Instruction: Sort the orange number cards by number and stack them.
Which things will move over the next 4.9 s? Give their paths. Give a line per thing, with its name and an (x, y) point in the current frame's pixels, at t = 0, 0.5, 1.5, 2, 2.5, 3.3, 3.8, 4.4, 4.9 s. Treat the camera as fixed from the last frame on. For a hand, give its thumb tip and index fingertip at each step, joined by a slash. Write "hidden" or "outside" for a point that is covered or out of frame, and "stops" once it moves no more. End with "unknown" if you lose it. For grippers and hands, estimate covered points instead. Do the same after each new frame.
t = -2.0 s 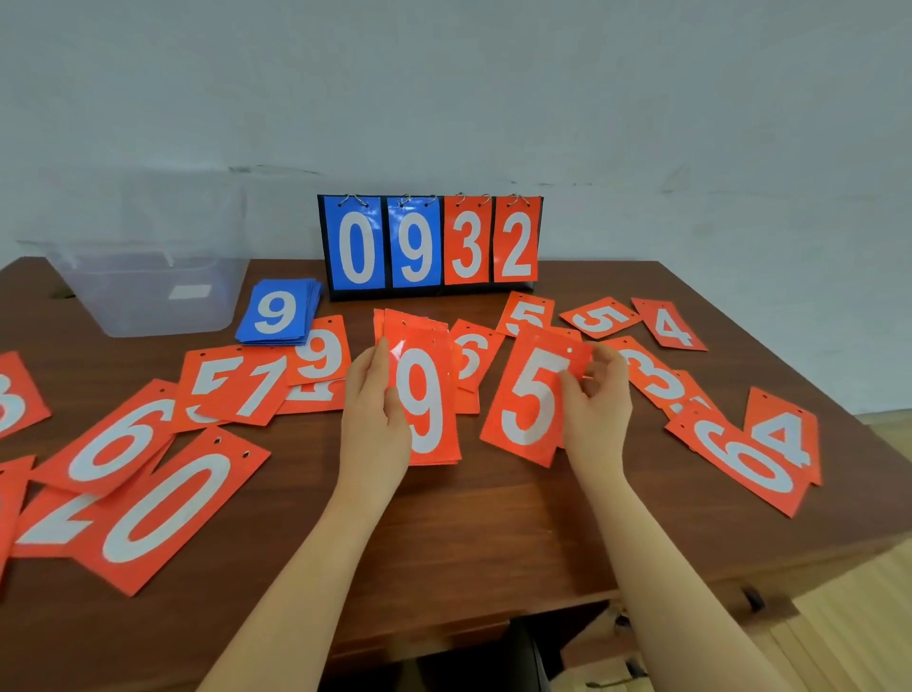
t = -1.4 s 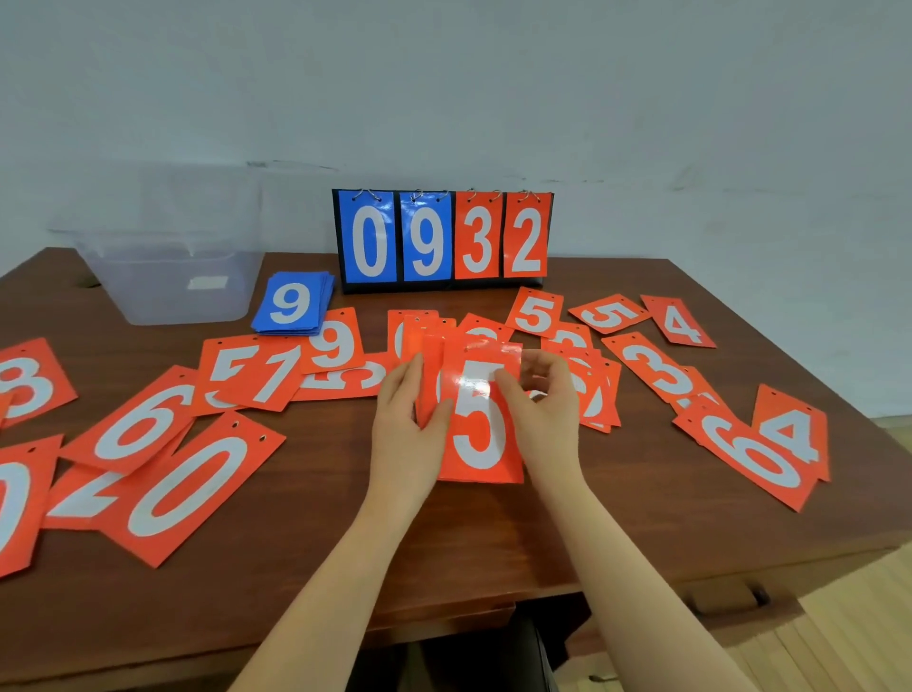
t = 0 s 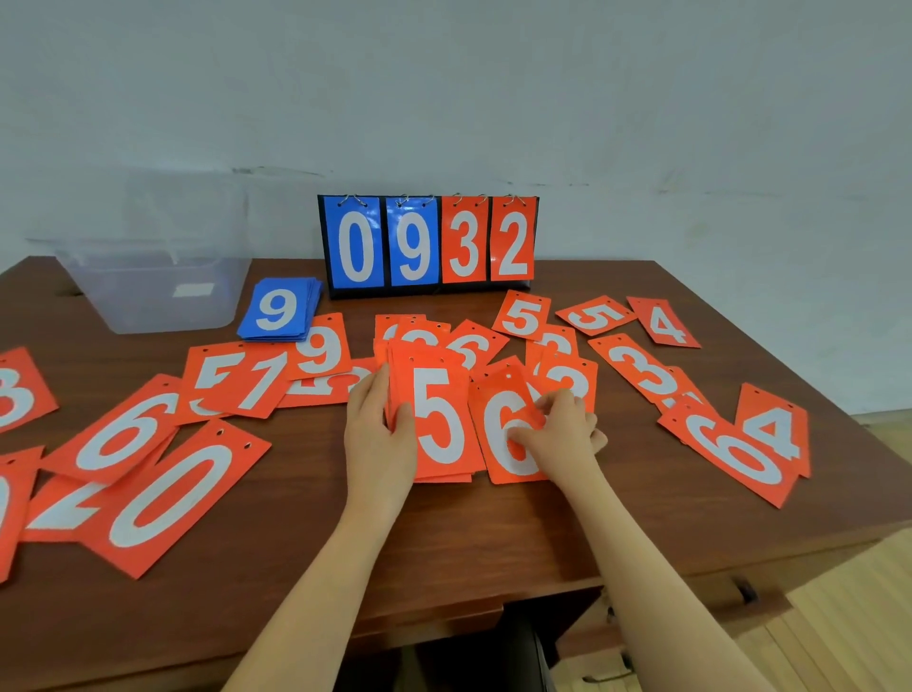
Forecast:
stack of orange number cards: (432, 414) (412, 405) (426, 414) (431, 420) (451, 394) (422, 421) (410, 440) (377, 417) (369, 385)
orange 5 card: (435, 414) (414, 402) hidden hidden hidden hidden hidden hidden hidden
orange 6 card: (509, 422) (473, 395) (432, 414) (434, 431) hidden hidden hidden hidden hidden
orange 9 card: hidden hidden (514, 398) (477, 385) (458, 388) (423, 421) (411, 440) (376, 420) hidden
orange 2 card: (567, 382) (567, 382) (567, 382) (567, 382) (561, 386) (507, 442) (503, 449) (418, 391) (364, 377)
left hand: (405, 398)/(379, 356) (395, 390)/(376, 346) (400, 400)/(372, 361) (417, 395)/(384, 356) (432, 383)/(398, 343) (397, 409)/(369, 365) (384, 424)/(355, 375) (351, 398)/(327, 353) (346, 370)/(309, 333)
right hand: (512, 421)/(537, 402) (497, 385)/(514, 366) (543, 402)/(554, 380) (508, 402)/(527, 389) (534, 402)/(551, 377) (497, 446)/(529, 413) (492, 456)/(538, 420) (453, 389)/(464, 354) (435, 372)/(447, 351)

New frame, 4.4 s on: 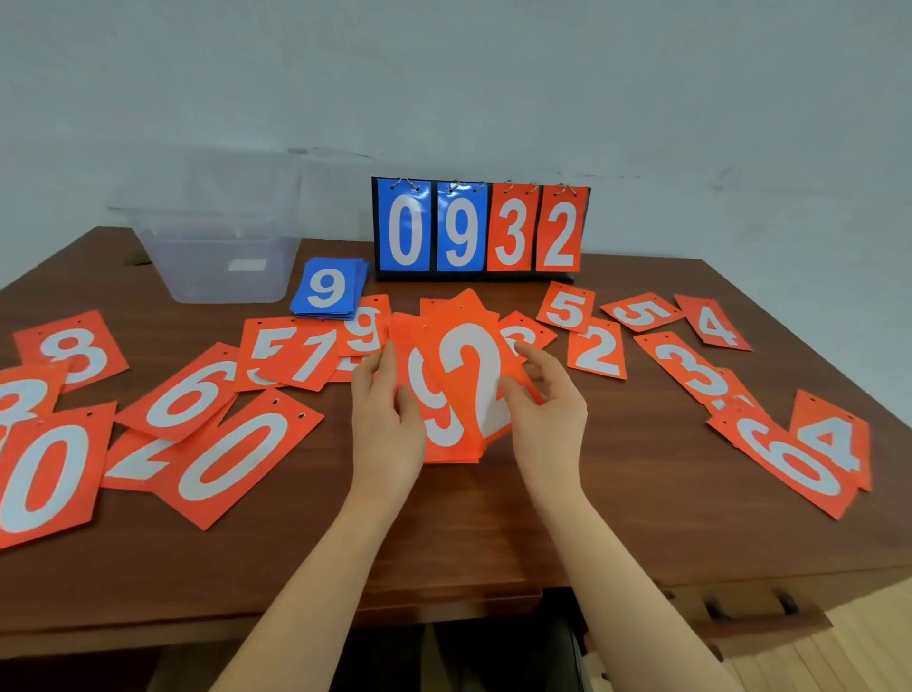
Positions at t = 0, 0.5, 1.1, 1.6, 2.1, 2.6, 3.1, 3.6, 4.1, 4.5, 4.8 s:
stack of orange number cards: (430, 395) (420, 364) (423, 412) (419, 423) (391, 409) (386, 414) (366, 416) (379, 412) (400, 405) (401, 408) (381, 400)
orange 2 card: (476, 371) (420, 351) (424, 419) (417, 434) (384, 425) hidden hidden hidden hidden hidden hidden
orange 6 card: (522, 337) (506, 340) (501, 414) (503, 418) (494, 357) (399, 399) (377, 404) (377, 401) hidden hidden hidden
orange 9 card: hidden hidden (486, 478) (486, 478) (486, 478) (486, 472) (476, 448) (439, 398) (411, 411) (409, 414) (386, 409)
orange 7 card: hidden hidden (539, 514) (539, 514) (539, 514) (539, 514) (539, 514) (539, 514) (519, 468) (513, 462) (484, 382)
left hand: (406, 375)/(385, 330) (399, 348)/(365, 310) (396, 395)/(365, 351) (393, 403)/(361, 357) (360, 394)/(330, 346) (358, 398)/(317, 350) (338, 401)/(298, 352) (365, 396)/(329, 345) (385, 391)/(337, 340) (381, 396)/(339, 347) (353, 387)/(318, 336)
right hand: (506, 373)/(518, 339) (483, 356)/(493, 337) (508, 429)/(504, 435) (497, 432)/(542, 411) (517, 368)/(540, 352) (477, 425)/(499, 408) (500, 440)/(509, 417) (477, 401)/(492, 383) (505, 447)/(546, 417) (519, 448)/(535, 420) (519, 382)/(534, 359)

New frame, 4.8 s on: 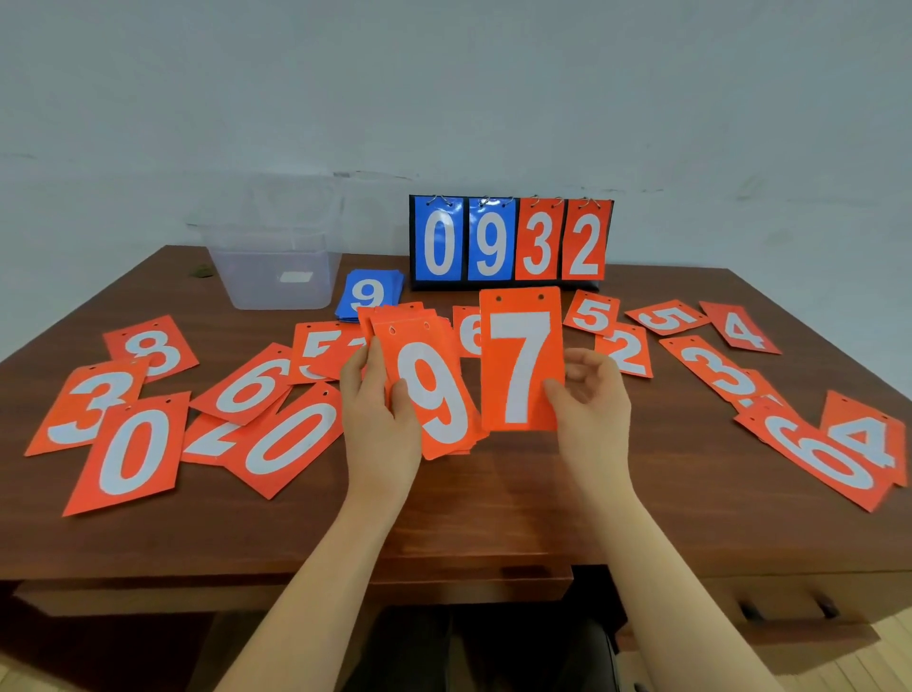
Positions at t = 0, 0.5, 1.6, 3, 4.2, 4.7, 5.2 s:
stack of orange number cards: (425, 385) (428, 355) (424, 400) (402, 403) (346, 391) (359, 404) (420, 395)
orange 7 card: (522, 360) (432, 347) (422, 391) (388, 402) hidden hidden hidden
orange 6 card: (469, 331) (469, 331) (503, 399) (455, 367) (347, 390) (360, 404) (421, 394)
orange 5 card: hidden hidden hidden hidden (441, 386) (476, 389) (509, 376)
orange 1 card: (342, 355) (342, 355) (342, 355) (342, 355) (342, 355) (412, 336) (423, 368)
left hand: (401, 373)/(371, 328) (414, 341)/(379, 306) (397, 382)/(372, 351) (375, 385)/(344, 348) (323, 378)/(290, 350) (333, 389)/(300, 355) (393, 379)/(360, 344)
right hand: (550, 371)/(564, 350) (475, 351)/(486, 330) (504, 406)/(528, 392) (478, 373)/(496, 350) (430, 388)/(455, 348) (506, 373)/(503, 333) (520, 363)/(543, 343)

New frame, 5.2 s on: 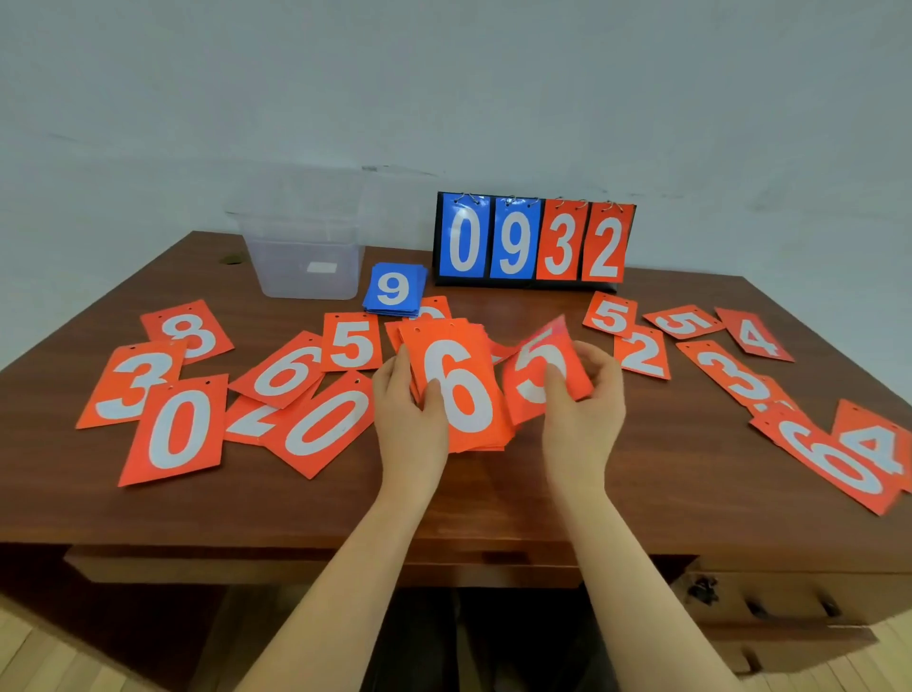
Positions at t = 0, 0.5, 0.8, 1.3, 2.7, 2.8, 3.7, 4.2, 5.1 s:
stack of orange number cards: (456, 385) (480, 375) (437, 380) (403, 382) (420, 393) (416, 391) (469, 393) (458, 390) (417, 378)
orange 5 card: (543, 371) (502, 366) (438, 378) (404, 381) hidden hidden hidden hidden hidden
orange 1 card: (499, 351) (499, 351) (499, 351) (455, 362) (382, 389) (374, 389) (428, 386) hidden hidden
orange 0 card: (326, 422) (326, 422) (326, 422) (326, 422) (326, 422) (326, 422) (366, 406) (432, 395) (411, 381)
orange 6 card: (285, 370) (285, 370) (285, 370) (285, 370) (285, 370) (285, 370) (285, 370) (285, 370) (324, 371)
left hand: (432, 369)/(400, 335) (467, 356)/(442, 323) (417, 369)/(379, 334) (385, 372)/(349, 337) (406, 389)/(368, 337) (391, 382)/(362, 337) (362, 371)/(354, 327) (409, 359)/(386, 321) (317, 362)/(303, 330)
right hand: (555, 359)/(576, 341) (532, 372)/(549, 354) (506, 370)/(522, 355) (460, 390)/(497, 371) (434, 380)/(454, 343) (434, 383)/(457, 336) (484, 387)/(507, 345) (458, 380)/(482, 343) (434, 360)/(452, 332)

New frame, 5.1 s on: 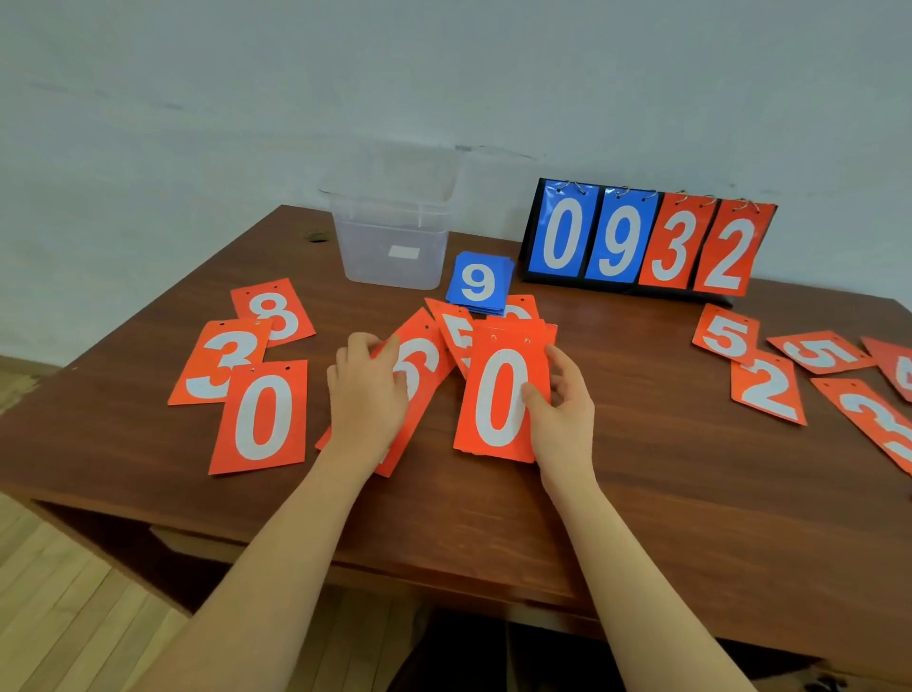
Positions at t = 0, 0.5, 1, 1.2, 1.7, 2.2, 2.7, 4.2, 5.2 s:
stack of orange number cards: (506, 391) (505, 383) (548, 384) (561, 375) (548, 398) (550, 408) (553, 403) (493, 419) (426, 419)
orange 6 card: (409, 374) (445, 355) (548, 390) (562, 379) (551, 400) (556, 415) (559, 414) hidden hidden
orange 5 card: (455, 332) (460, 344) (465, 353) (471, 350) (478, 403) (484, 401) (497, 378) (486, 430) hidden
orange 2 card: (332, 435) (332, 435) (332, 435) (332, 435) (332, 435) (332, 435) (332, 435) (428, 385) (418, 431)
orange 0 card: (262, 417) (262, 417) (262, 417) (262, 417) (262, 417) (262, 417) (262, 417) (262, 417) (337, 425)
left hand: (401, 362)/(389, 325) (435, 349)/(410, 306) (461, 364)/(447, 338) (473, 351)/(457, 328) (486, 401)/(475, 378) (484, 401)/(474, 353) (486, 357)/(460, 304) (410, 371)/(387, 320) (345, 439)/(349, 406)
right hand: (528, 374)/(549, 343) (528, 365)/(546, 339) (573, 375)/(601, 341) (586, 365)/(611, 335) (576, 384)/(593, 352) (574, 390)/(591, 362) (575, 385)/(591, 358) (525, 407)/(543, 370) (454, 408)/(473, 364)

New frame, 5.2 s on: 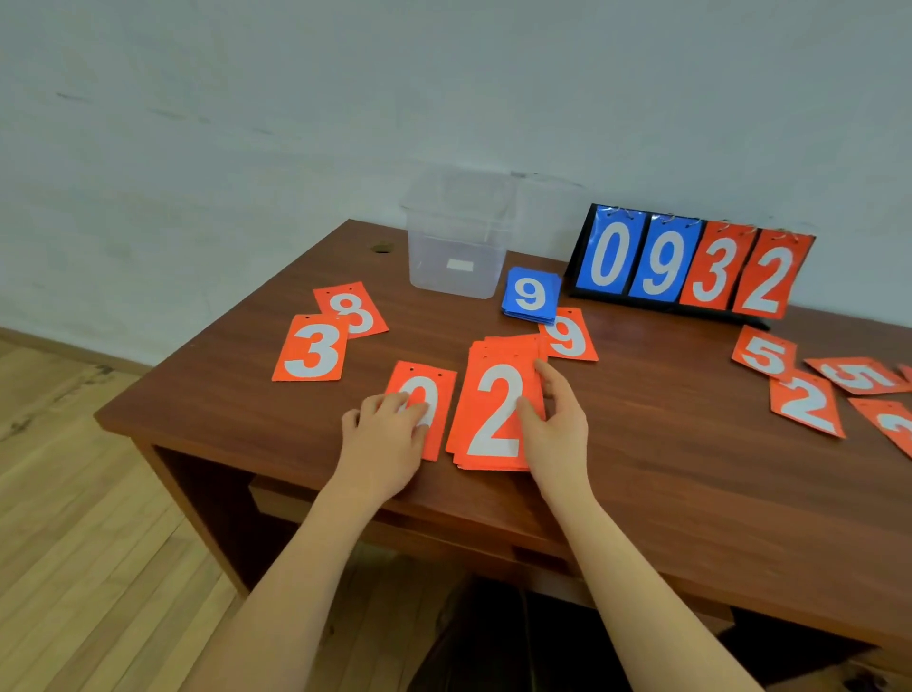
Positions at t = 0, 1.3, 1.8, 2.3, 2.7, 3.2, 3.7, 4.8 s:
stack of orange number cards: (496, 405) (520, 405) (508, 387) (458, 366) (489, 390) (503, 397) (504, 390) (482, 358)
orange 2 card: (497, 410) (522, 411) hidden hidden hidden hidden hidden hidden
orange 0 card: (416, 407) (438, 381) (501, 390) (458, 369) (487, 394) (503, 402) (512, 397) hidden
orange 3 card: (312, 348) (312, 348) (312, 348) (322, 349) (419, 392) (428, 386) (475, 380) (482, 362)
orange 8 card: (351, 311) (351, 311) (351, 311) (351, 311) (351, 311) (351, 311) (351, 311) (412, 355)
left hand: (426, 417)/(426, 391) (422, 360)/(410, 323) (480, 370)/(457, 333) (366, 375)/(345, 356) (420, 408)/(425, 388) (427, 395)/(411, 356) (466, 388)/(442, 348) (417, 385)/(424, 368)
right hand: (523, 396)/(539, 359) (549, 397)/(566, 364) (528, 377)/(548, 345) (487, 353)/(499, 327) (516, 377)/(527, 347) (531, 383)/(542, 353) (529, 375)/(535, 349) (507, 345)/(517, 320)

